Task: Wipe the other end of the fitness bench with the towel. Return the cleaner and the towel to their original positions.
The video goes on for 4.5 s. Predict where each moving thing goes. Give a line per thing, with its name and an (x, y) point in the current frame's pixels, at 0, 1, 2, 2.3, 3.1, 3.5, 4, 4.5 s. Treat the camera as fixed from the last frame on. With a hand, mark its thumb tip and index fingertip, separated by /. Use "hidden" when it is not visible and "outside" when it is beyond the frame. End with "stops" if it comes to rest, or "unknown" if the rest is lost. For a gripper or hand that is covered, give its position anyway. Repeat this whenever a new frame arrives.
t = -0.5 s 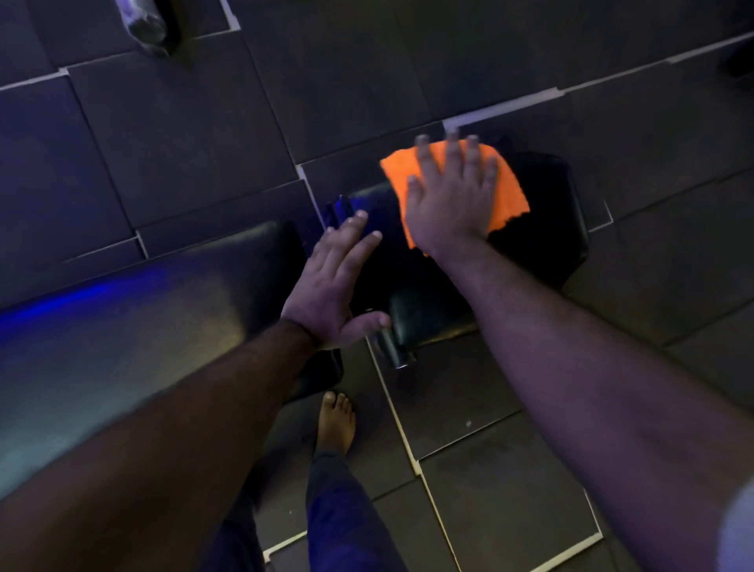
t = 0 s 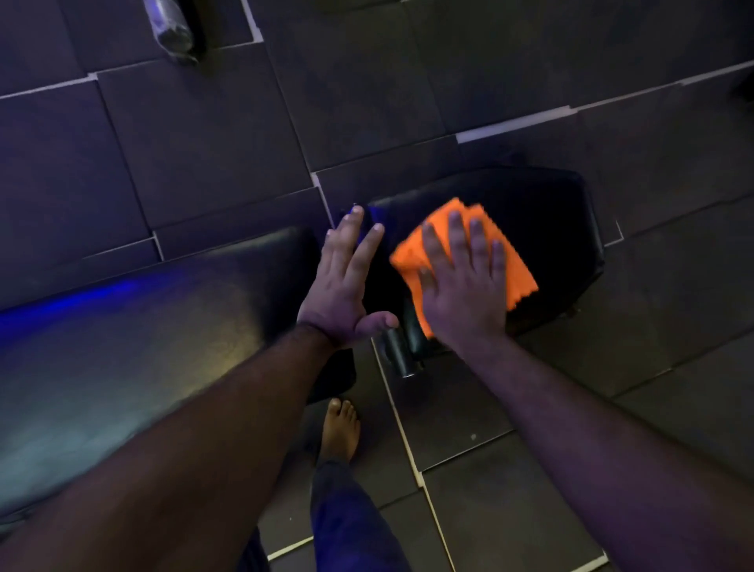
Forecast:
orange towel: (464, 267) (515, 302) (440, 314) (289, 349) outside outside outside outside
left hand: (404, 307)/(372, 227) (414, 320)/(410, 250) (335, 297)/(343, 251) (137, 360)/(146, 304) outside outside outside outside
right hand: (424, 270)/(432, 222) (493, 301)/(530, 274) (391, 334)/(391, 300) (286, 331)/(296, 312) outside outside outside outside

